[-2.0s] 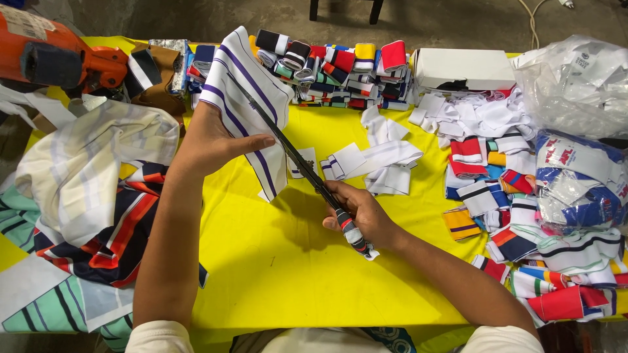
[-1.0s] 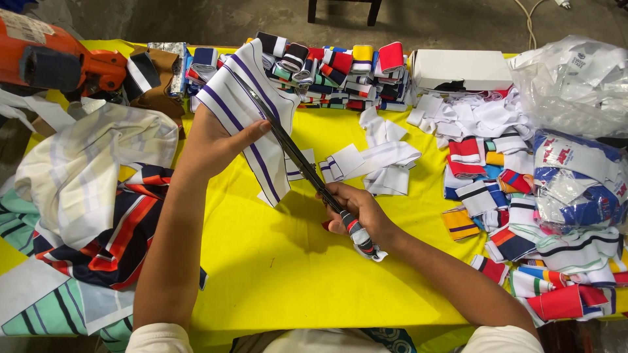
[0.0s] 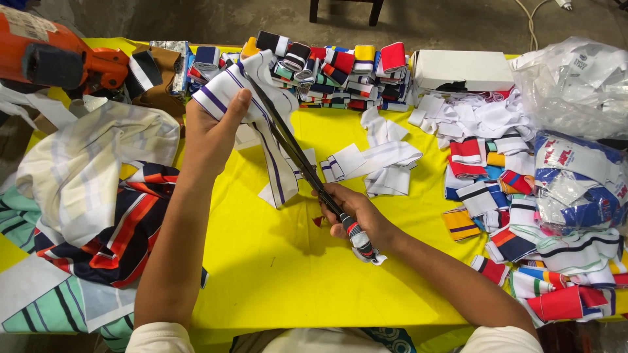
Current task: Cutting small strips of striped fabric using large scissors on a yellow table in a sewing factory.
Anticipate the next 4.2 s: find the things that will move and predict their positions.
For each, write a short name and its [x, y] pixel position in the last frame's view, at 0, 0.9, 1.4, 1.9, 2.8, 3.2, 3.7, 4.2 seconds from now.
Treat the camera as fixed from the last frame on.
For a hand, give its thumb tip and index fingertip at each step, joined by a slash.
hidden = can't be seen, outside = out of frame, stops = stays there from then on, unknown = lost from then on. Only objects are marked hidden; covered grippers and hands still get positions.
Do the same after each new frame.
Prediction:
white fabric piece with purple stripes: [253, 110] [257, 113] [266, 117] [271, 110] [265, 106] [263, 106] [260, 106] [258, 105]
left hand: [254, 93]/[233, 79] [277, 118]/[243, 87] [285, 108]/[246, 81] [298, 117]/[249, 68] [284, 116]/[240, 66] [283, 119]/[237, 68] [279, 120]/[234, 67] [280, 123]/[235, 69]
right hand: [322, 232]/[317, 198] [324, 231]/[315, 199] [316, 233]/[314, 213] [314, 226]/[311, 198] [319, 223]/[321, 194] [321, 224]/[318, 194] [324, 218]/[318, 196] [323, 219]/[319, 199]

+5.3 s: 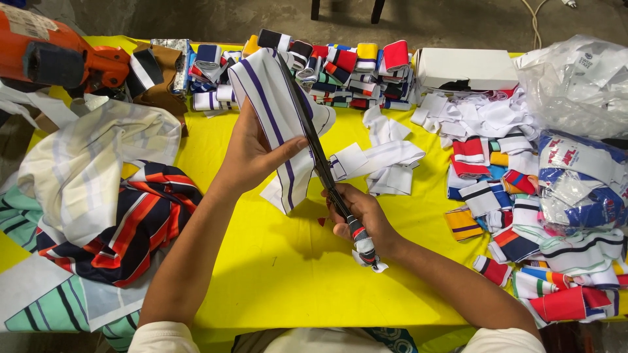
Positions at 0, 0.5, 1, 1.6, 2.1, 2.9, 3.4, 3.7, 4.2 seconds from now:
large black scissors with cloth-wrapped handles: [323, 167] [326, 167] [325, 165] [349, 201] [335, 226] stops
white fabric piece with purple stripes: [281, 118] [284, 116] [284, 117] [249, 106] [264, 98] [324, 171] [325, 139] [334, 147] [325, 139]
left hand: [306, 143]/[269, 76] [311, 148]/[276, 81] [310, 150]/[277, 85] [267, 115]/[232, 61] [284, 121]/[251, 58] [309, 125]/[336, 154] [339, 85]/[323, 84] [319, 101]/[328, 116] [335, 113]/[330, 106]
right hand: [326, 226]/[326, 204] [328, 222]/[325, 200] [330, 218]/[327, 198] [367, 253]/[361, 219] [359, 233]/[356, 206] [321, 168]/[316, 162] [332, 175]/[326, 169] [351, 185]/[346, 183] [338, 185]/[334, 161]

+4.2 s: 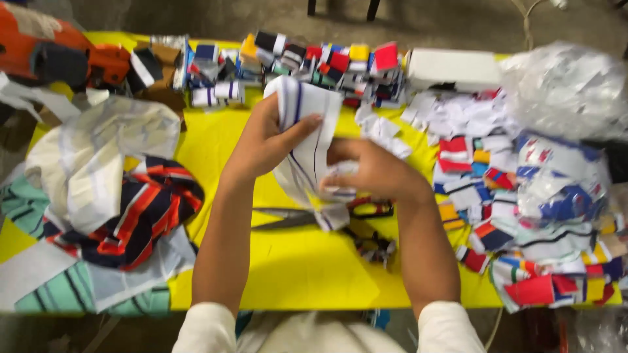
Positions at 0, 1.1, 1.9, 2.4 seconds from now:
white fabric piece with purple stripes: [308, 143] [325, 140] [295, 136] [286, 139]
left hand: [316, 121]/[312, 114] [324, 125]/[319, 87] [292, 114]/[295, 99] [282, 114]/[273, 106]
right hand: [320, 184]/[317, 162] [363, 112]/[354, 108] [354, 230]/[343, 214] [364, 234]/[340, 218]

